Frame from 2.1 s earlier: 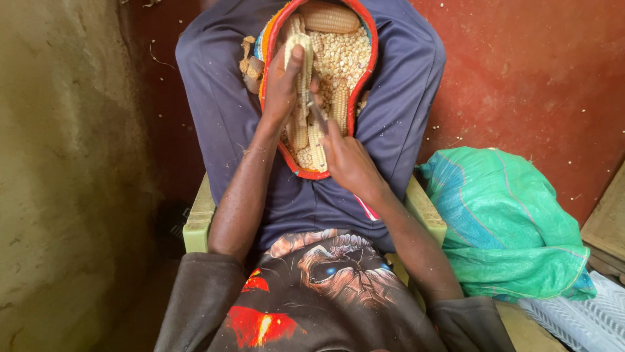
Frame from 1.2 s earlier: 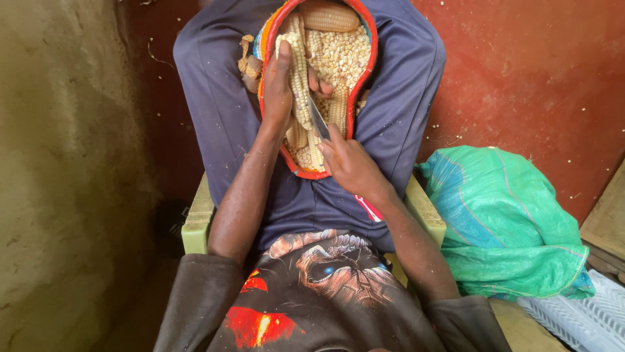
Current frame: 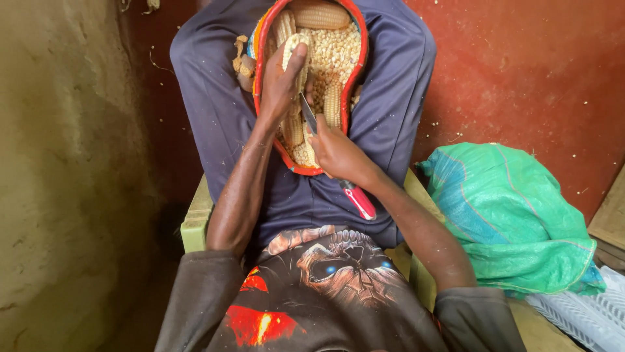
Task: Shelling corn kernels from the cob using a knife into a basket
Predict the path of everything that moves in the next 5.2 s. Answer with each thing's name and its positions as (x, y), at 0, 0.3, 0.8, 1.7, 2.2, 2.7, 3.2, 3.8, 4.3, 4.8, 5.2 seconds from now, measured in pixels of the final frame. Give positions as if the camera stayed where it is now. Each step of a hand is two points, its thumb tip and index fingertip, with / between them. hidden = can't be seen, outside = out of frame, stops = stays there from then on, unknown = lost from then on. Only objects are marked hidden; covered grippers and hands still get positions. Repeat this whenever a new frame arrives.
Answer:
partly shelled white corn cob: (298, 68) (294, 61) (293, 69) (297, 67) (299, 66) (296, 62) (285, 54) (290, 63) (288, 54) (282, 53) (291, 57)
knife with red and black handle: (332, 154) (333, 153) (334, 146) (331, 158) (331, 158) (326, 156) (323, 144) (327, 160) stops
left hand: (306, 47)/(309, 61) (305, 46)/(297, 37) (287, 43)/(302, 38) (290, 48)/(299, 19) (297, 51)/(300, 26) (297, 50)/(296, 27) (298, 50)/(283, 28) (284, 50)/(299, 42) (301, 51)/(299, 45) (299, 49)/(279, 37) (284, 47)/(295, 41)
right hand: (311, 140)/(316, 134) (331, 145)/(325, 120) (315, 133)/(319, 123) (313, 150)/(316, 139) (313, 149)/(315, 134) (307, 140)/(309, 131) (306, 131)/(316, 130) (308, 149)/(310, 135) (307, 142)/(310, 132) (310, 138)/(313, 123) (307, 143)/(311, 120)

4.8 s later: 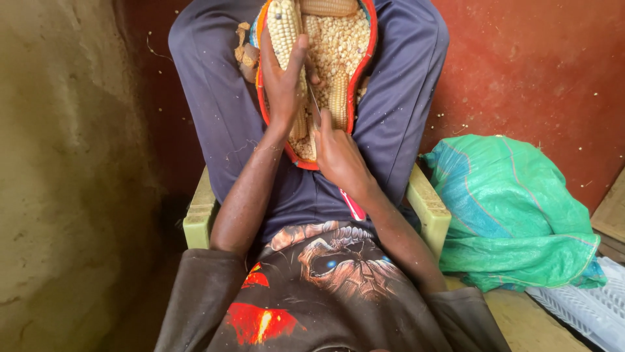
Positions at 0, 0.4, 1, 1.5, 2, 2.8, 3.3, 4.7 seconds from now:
partly shelled white corn cob: (287, 44) (297, 49) (291, 45) (286, 48) (293, 52) (289, 53) (294, 64) (296, 63)
left hand: (305, 40)/(284, 28) (290, 39)/(301, 32) (295, 36)/(282, 15) (299, 42)/(284, 31) (297, 42)/(283, 16) (312, 47)/(282, 25) (290, 39)/(293, 33) (315, 57)/(300, 44)
right hand: (315, 133)/(318, 117) (312, 139)/(316, 115) (321, 139)/(321, 105) (316, 129)/(318, 104) (318, 133)/(318, 116) (309, 127)/(311, 122) (320, 124)/(326, 127) (314, 125)/(318, 126)

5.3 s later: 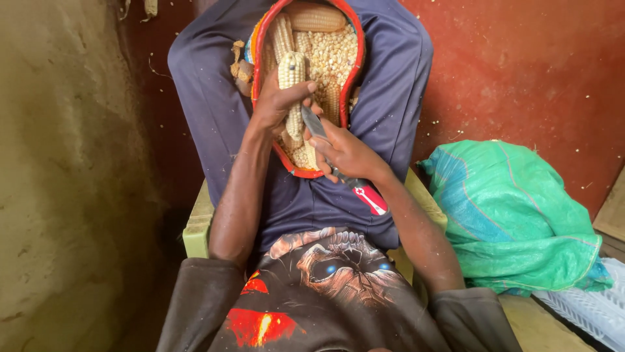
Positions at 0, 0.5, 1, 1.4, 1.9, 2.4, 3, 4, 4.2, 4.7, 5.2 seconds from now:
partly shelled white corn cob: (292, 90) (289, 75) (292, 83) (291, 90) (290, 89) (282, 77) (295, 96) stops
knife with red and black handle: (337, 160) (329, 152) (335, 147) (334, 152) (334, 157) (320, 165) (331, 149) (328, 148) (330, 149) stops
left hand: (319, 84)/(308, 78) (310, 64)/(292, 54) (290, 55)/(303, 64) (280, 53)/(300, 59) (293, 59)/(291, 52) (302, 61)/(288, 54) (282, 56)/(306, 70) (298, 58)/(301, 71) (304, 59)/(304, 73) (300, 62)/(305, 75) (292, 56)/(297, 63)
right hand: (311, 140)/(305, 137) (314, 130)/(316, 120) (319, 133)/(322, 130) (315, 139)/(319, 141) (313, 140)/(314, 139) (299, 145)/(301, 149) (311, 134)/(317, 133) (304, 128)/(311, 128) (305, 129)/(308, 132) (308, 137)/(303, 136) (314, 136)/(314, 116)

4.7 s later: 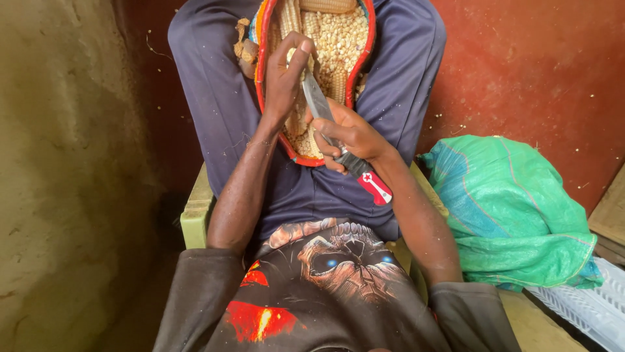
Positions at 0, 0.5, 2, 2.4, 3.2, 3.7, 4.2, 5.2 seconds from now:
partly shelled white corn cob: (299, 80) (298, 82) (307, 84) (302, 82) (303, 86) (310, 83) (314, 77) (300, 85)
knife with red and black handle: (338, 143) (338, 140) (336, 131) (341, 129) (339, 134) (341, 126) (349, 123) (348, 136)
left hand: (309, 44)/(313, 59) (301, 38)/(305, 46) (319, 48)/(312, 48) (300, 49)/(307, 54) (307, 43)/(306, 56) (308, 45)/(309, 44) (319, 56)/(320, 29) (312, 54)/(309, 43)
right hand: (314, 124)/(308, 123) (318, 124)/(319, 103) (324, 111)/(325, 85) (317, 114)/(327, 114) (317, 115)/(327, 118) (312, 121)/(328, 111) (323, 109)/(341, 102) (337, 146)/(354, 122)

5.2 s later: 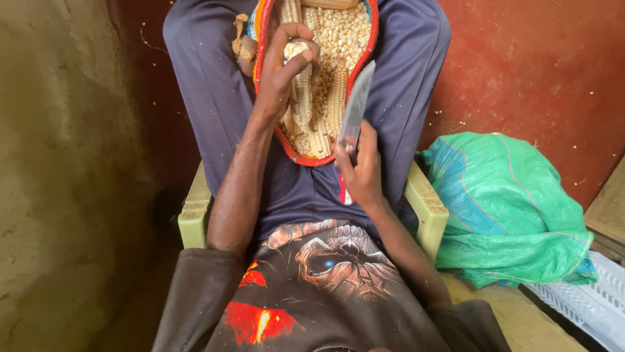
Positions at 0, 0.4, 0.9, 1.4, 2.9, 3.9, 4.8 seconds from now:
partly shelled white corn cob: (301, 83) (297, 88) (295, 82) (306, 86) (319, 88) (287, 80) (290, 68)
knife with red and black handle: (349, 134) (335, 48) (325, 34) (324, 33) (324, 33) (324, 33) (354, 39)
left hand: (314, 52)/(310, 39) (306, 54)/(306, 41) (304, 46)/(307, 46) (301, 41)/(307, 61) (297, 30)/(305, 35) (296, 71)/(287, 53) (307, 40)/(307, 22)
right hand: (338, 145)/(355, 120) (333, 44)/(352, 6) (336, 15)/outside (321, 60)/(326, 61) (309, 60)/(305, 64) (342, 64)/(345, 66) (353, 63)/(369, 30)

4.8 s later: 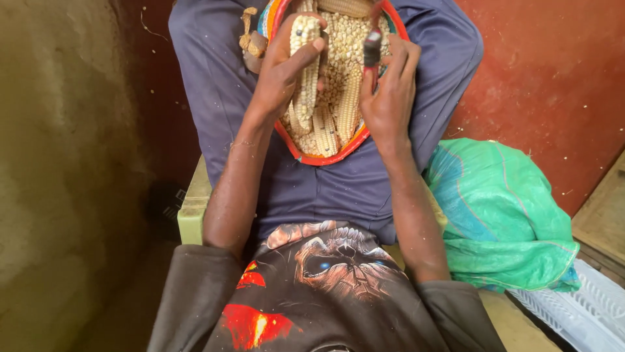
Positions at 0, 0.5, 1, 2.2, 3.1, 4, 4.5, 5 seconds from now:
partly shelled white corn cob: (305, 72) (315, 71) (330, 68) (328, 51) (322, 60) (323, 66) stops
knife with red and black handle: (372, 47) (367, 13) stops
left hand: (324, 45)/(325, 27) (314, 36)/(325, 25) (330, 20)/(341, 19) (347, 14)/(365, 2) (350, 31)/(371, 15) (352, 40)/(370, 25) (353, 44)/(370, 30) (354, 46)/(371, 30)
right hand: (366, 70)/(385, 39) (331, 83)/(334, 62) (339, 87)/(332, 100) (322, 85)/(318, 76) (315, 83)/(309, 82) (322, 80)/(321, 95) (327, 76)/(322, 90) (327, 77)/(319, 80)

